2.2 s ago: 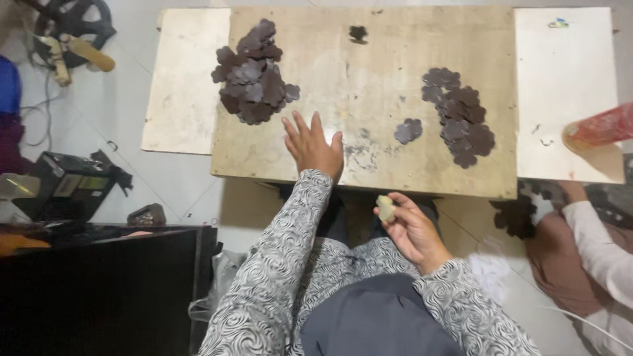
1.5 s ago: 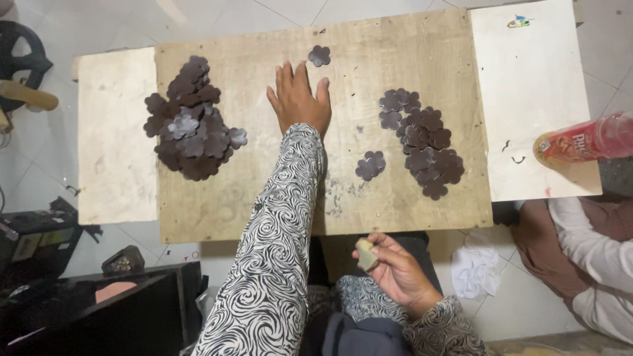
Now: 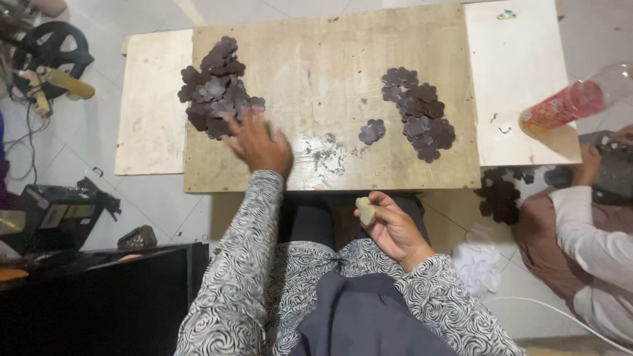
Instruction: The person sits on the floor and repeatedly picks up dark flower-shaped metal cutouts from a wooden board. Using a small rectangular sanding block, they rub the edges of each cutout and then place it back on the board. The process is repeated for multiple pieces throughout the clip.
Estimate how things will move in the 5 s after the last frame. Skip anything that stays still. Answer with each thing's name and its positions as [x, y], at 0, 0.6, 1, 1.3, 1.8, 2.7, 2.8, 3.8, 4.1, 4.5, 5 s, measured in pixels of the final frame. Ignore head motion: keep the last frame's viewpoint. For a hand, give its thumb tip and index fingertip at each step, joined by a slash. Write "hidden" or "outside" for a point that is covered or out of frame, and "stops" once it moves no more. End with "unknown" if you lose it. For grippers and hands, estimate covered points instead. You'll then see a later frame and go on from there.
small pale yellow sanding block: [366, 211] [357, 210] [353, 210] [361, 205] [386, 195] [324, 221] [339, 203] [448, 143] [479, 126] outside [623, 66]
dark flower-shaped cutout: [369, 133] [369, 133] [369, 133] [360, 132] [344, 180] [331, 217] [329, 223] [312, 219] [313, 213] [320, 219] [318, 218]
left hand: [278, 127]/[256, 106] [362, 130]/[354, 107] [367, 132]/[358, 113] [367, 133]/[362, 117] [339, 174]/[339, 168] [333, 219]/[345, 202] [330, 221]/[341, 203] [315, 213]/[327, 196] [309, 214]/[321, 198] [317, 218]/[329, 208] [312, 218]/[324, 210]
right hand: [369, 202]/[366, 191] [358, 200]/[351, 191] [359, 196]/[347, 192] [365, 202]/[361, 184] [390, 192]/[388, 181] [345, 223]/[333, 210] [353, 215]/[338, 201] [349, 216]/[340, 207] [478, 124]/[487, 115] outside [599, 65]/outside

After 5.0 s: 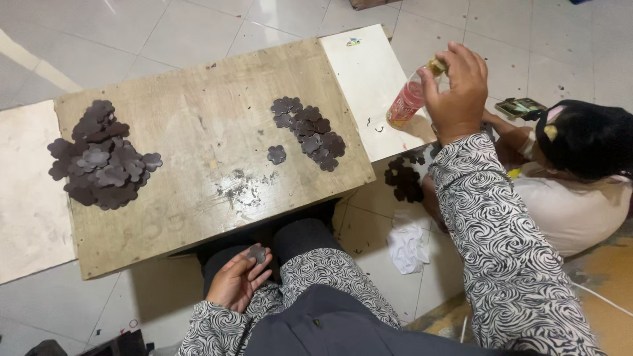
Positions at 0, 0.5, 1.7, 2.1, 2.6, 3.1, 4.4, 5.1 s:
small pale yellow sanding block: [437, 65] [446, 64] hidden hidden hidden hidden [440, 73] [238, 258]
plastic bottle with red label and yellow cap: [413, 95] [419, 94] [451, 68] [464, 71] [430, 81] [410, 90] stops
dark flower-shaped cutout: [255, 254] [256, 254] [250, 250] [251, 250] [251, 250] [255, 251] [257, 246] [248, 243]
left hand: [250, 257]/[260, 245] [250, 258]/[260, 245] [247, 253]/[256, 239] [247, 251]/[256, 237] [247, 253]/[256, 239] [250, 255]/[258, 241] [254, 249]/[262, 233] [243, 257]/[250, 228]
right hand: [424, 67]/[440, 50] [438, 60]/[453, 40] [463, 77]/[457, 79] [453, 102]/[437, 92] [466, 88]/[455, 86] [429, 46]/[438, 26] [426, 72]/[438, 59] [255, 267]/[240, 268]

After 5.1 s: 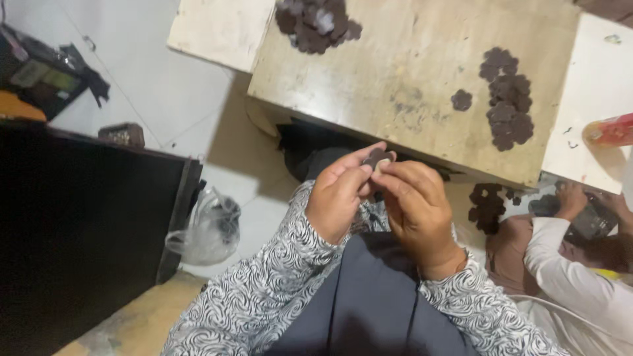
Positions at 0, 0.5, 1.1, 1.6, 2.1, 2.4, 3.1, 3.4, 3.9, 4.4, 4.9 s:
small pale yellow sanding block: [383, 165] [392, 171] [380, 186] [413, 160] [396, 166] [402, 189] [379, 170] [400, 169] [404, 170] [399, 175] [394, 180]
dark flower-shaped cutout: [376, 159] [377, 167] [382, 167] [383, 175] [382, 186] [380, 184] [378, 181] [377, 179] [376, 176] [377, 165] [376, 177]
left hand: [366, 167]/[383, 147] [369, 170]/[386, 152] [368, 174]/[386, 153] [371, 179]/[389, 165] [377, 186]/[394, 174] [377, 190]/[382, 171] [375, 193]/[390, 180] [372, 187]/[384, 174] [369, 184]/[382, 171] [361, 166]/[383, 164] [368, 168]/[385, 160]
right hand: [387, 183]/[383, 174] [397, 184]/[395, 172] [389, 199]/[398, 188] [411, 170]/[427, 158] [404, 172]/[417, 160] [398, 191]/[403, 172] [389, 182]/[395, 169] [406, 174]/[407, 162] [409, 179]/[413, 165] [374, 198]/[376, 182] [393, 185]/[394, 171]

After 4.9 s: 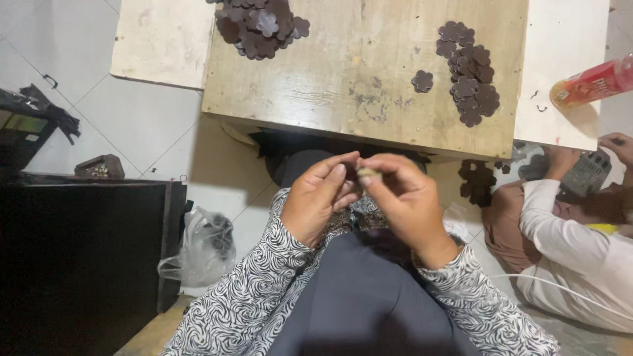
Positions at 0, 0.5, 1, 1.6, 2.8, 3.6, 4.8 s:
small pale yellow sanding block: [367, 174] [365, 165] [362, 166] [347, 176] [360, 191] hidden hidden
dark flower-shaped cutout: [351, 173] [344, 172] [344, 176] [339, 166] [345, 183] [350, 182] [343, 168]
left hand: [341, 165]/[357, 154] [332, 178]/[350, 159] [334, 179]/[351, 161] [332, 173]/[348, 154] [347, 188]/[341, 147] [343, 188]/[357, 176] [326, 171]/[347, 164]
right hand: [367, 180]/[365, 165] [373, 174]/[372, 157] [372, 173]/[370, 159] [349, 194]/[352, 179] [364, 193]/[363, 182] [367, 173]/[363, 161] [336, 204]/[335, 190]

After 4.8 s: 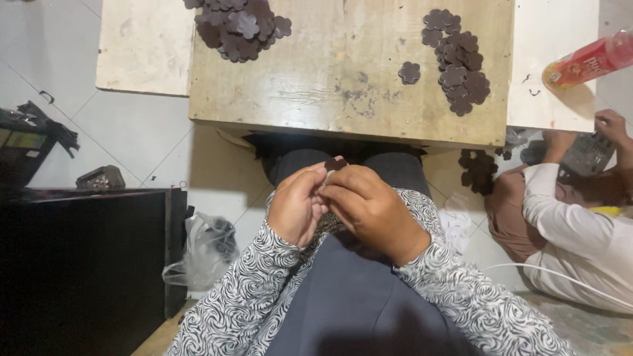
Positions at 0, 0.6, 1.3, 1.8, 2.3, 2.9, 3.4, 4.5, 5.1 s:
small pale yellow sanding block: hidden [378, 168] [385, 165] [380, 160] [415, 134] [382, 134] [351, 133] [361, 137] [389, 127]
dark flower-shaped cutout: [335, 165] [271, 75] hidden hidden hidden hidden hidden hidden hidden
dark flower-shaped cutout: [409, 72] [409, 72] [410, 70] [408, 76] [396, 121] [376, 120] [351, 119] [354, 128] [359, 141]
left hand: [319, 169]/[339, 161] [259, 66]/[263, 63] [404, 80]/[391, 59] [395, 71]/[386, 70] [371, 129]/[377, 114] [349, 139]/[366, 117] [332, 121]/[348, 96] [341, 130]/[356, 107] [344, 139]/[349, 112]
right hand: [328, 203]/[326, 189] [383, 163]/[379, 155] [395, 152]/[390, 145] [389, 145]/[384, 138] [425, 136]/[428, 122] [368, 142]/[366, 120] [354, 155]/[353, 138] [370, 157]/[369, 143] [387, 141]/[384, 124]

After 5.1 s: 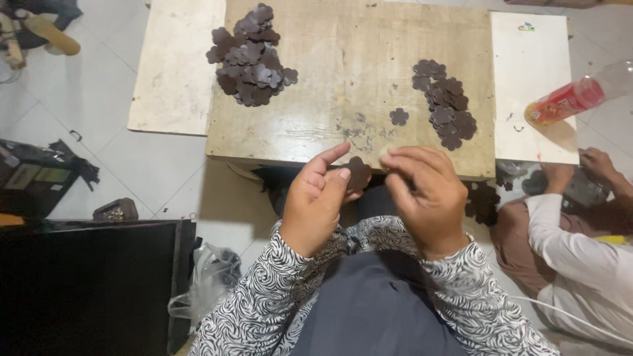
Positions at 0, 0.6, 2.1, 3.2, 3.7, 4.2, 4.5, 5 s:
small pale yellow sanding block: [385, 160] [376, 172] [353, 175] [340, 171] [359, 169] [377, 166] [352, 174] hidden
dark flower-shaped cutout: [356, 173] [362, 174] [348, 168] [354, 165] [354, 177] [355, 180] [340, 174] hidden
left hand: [345, 172]/[349, 147] [360, 185]/[345, 140] [339, 165]/[362, 167] [351, 194]/[368, 174] [350, 190]/[363, 169] [352, 185]/[365, 173] [337, 175]/[348, 156] [345, 186]/[367, 172]
right hand: [384, 173]/[380, 158] [383, 177]/[379, 168] [361, 185]/[357, 174] [354, 193]/[346, 177] [369, 174]/[363, 158] [386, 176]/[384, 160] [358, 199]/[352, 185] [366, 192]/[350, 174]

